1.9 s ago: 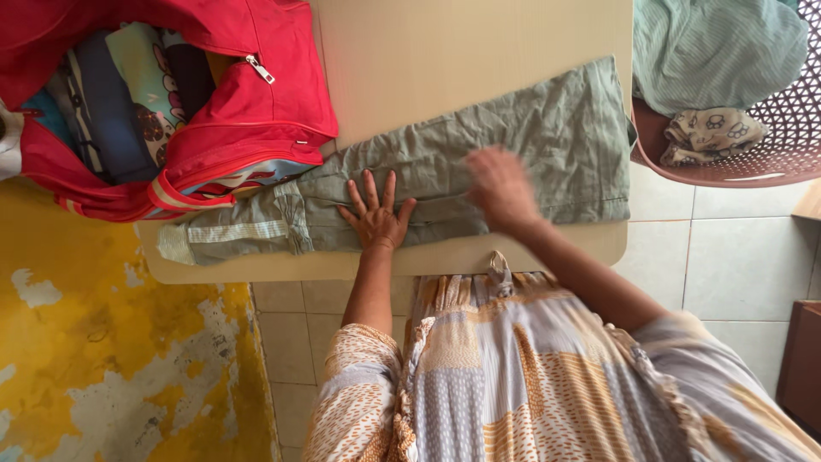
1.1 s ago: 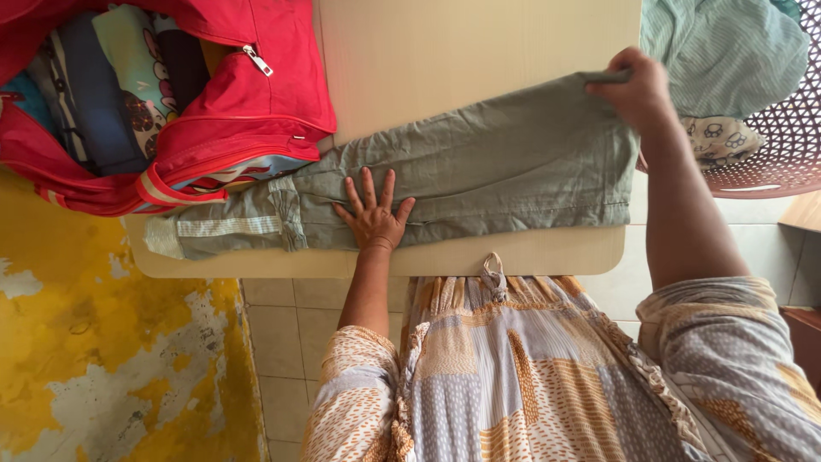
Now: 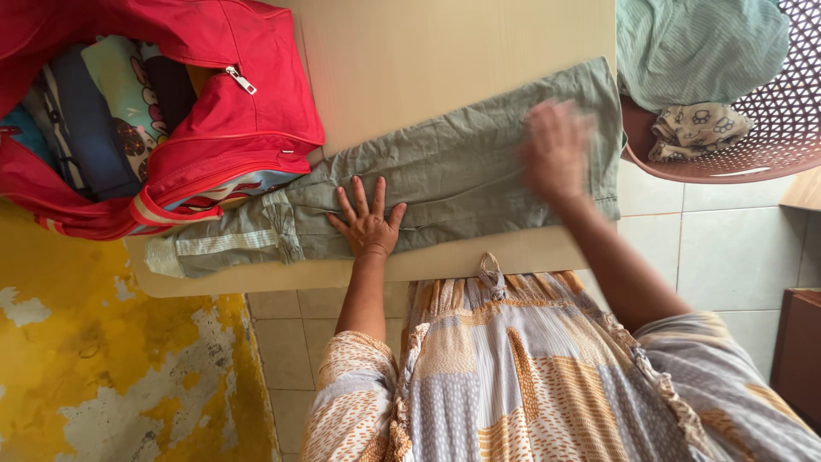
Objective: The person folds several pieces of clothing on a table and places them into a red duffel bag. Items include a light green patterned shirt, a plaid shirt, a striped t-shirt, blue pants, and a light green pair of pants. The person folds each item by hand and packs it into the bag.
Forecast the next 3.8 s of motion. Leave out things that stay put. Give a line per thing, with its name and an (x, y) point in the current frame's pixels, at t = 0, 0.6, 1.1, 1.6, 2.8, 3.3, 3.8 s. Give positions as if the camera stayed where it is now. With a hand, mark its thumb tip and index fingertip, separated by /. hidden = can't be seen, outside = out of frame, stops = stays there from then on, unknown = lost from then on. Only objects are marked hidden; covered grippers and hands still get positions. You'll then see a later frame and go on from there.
light green garment with striped trim: (430, 177) (430, 177) (430, 177) (430, 177) (420, 175) (414, 170) (414, 170)
left hand: (404, 205)/(381, 178) (402, 206)/(379, 178) (401, 206)/(378, 178) (400, 206)/(376, 179) (192, 227)/(208, 221) (239, 209)/(239, 203) (254, 216)/(226, 202)
right hand: (529, 146)/(539, 110) (484, 181)/(486, 142) (530, 115)/(552, 78) (536, 143)/(552, 107) (418, 186)/(430, 157) (413, 180)/(424, 152) (418, 174)/(428, 146)

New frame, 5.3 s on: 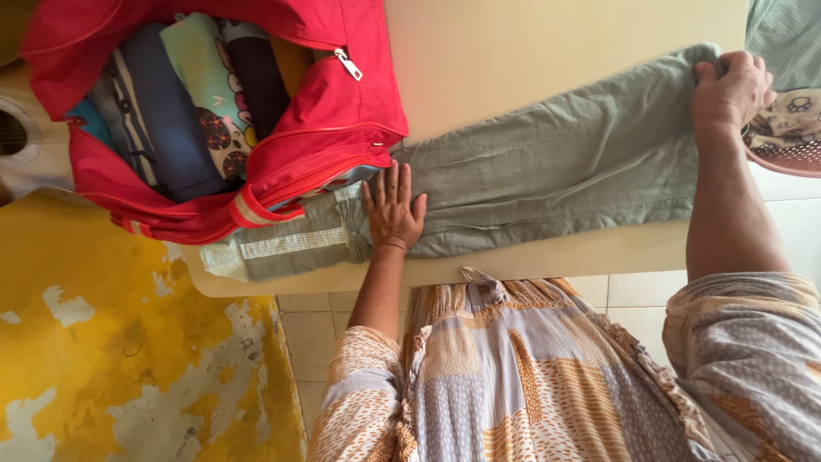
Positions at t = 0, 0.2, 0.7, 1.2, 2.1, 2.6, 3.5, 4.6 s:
light green garment with striped trim: (494, 182) (495, 182) (487, 180) (487, 180) (520, 170) (570, 171) (591, 161) (568, 167)
left hand: (423, 194)/(403, 164) (423, 195)/(403, 163) (420, 194)/(400, 163) (417, 199)/(396, 169) (272, 239)/(278, 231) (532, 239)/(530, 211) (481, 199)/(459, 169) (487, 226)/(462, 174)
right hand: (703, 71)/(723, 66) (715, 71)/(728, 64) (602, 152)/(631, 110) (500, 216)/(500, 181) (472, 225)/(477, 191) (575, 233)/(554, 173) (660, 152)/(657, 132) (669, 164)/(727, 143)

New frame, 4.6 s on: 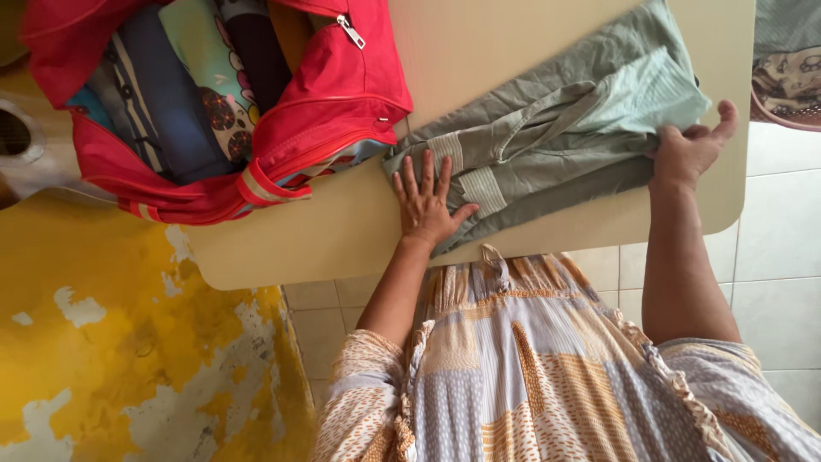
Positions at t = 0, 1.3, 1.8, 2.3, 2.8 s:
light green garment with striped trim: (554, 141) (547, 138) (547, 138) (547, 138) (573, 130)
left hand: (476, 207)/(447, 155) (476, 211)/(445, 158) (473, 209)/(442, 157) (459, 193)/(435, 156) (452, 169)/(447, 150)
right hand: (659, 132)/(718, 106) (615, 99)/(623, 58) (578, 117)/(593, 78) (530, 155)/(536, 120) (544, 129)/(562, 100)

